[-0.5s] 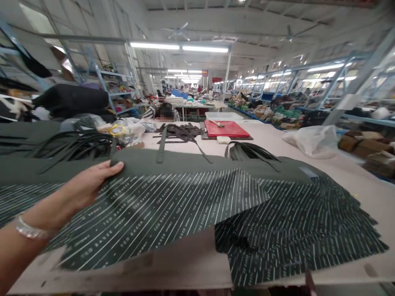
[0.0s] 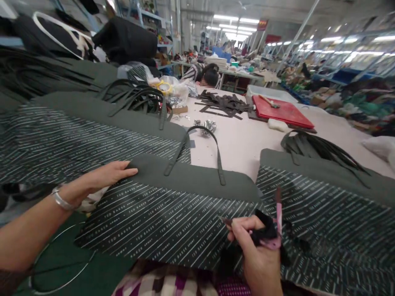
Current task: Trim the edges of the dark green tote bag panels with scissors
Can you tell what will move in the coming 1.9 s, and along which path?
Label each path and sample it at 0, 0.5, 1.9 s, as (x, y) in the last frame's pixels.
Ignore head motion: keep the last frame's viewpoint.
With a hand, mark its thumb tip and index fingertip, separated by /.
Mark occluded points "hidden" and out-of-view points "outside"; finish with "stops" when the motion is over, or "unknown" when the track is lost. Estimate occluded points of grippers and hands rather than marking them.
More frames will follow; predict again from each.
pink scissors with black-wrapped handle: (272, 229) (236, 201) (228, 216)
right hand: (236, 222)/(235, 239) (213, 196)/(213, 205) (204, 211)/(203, 220)

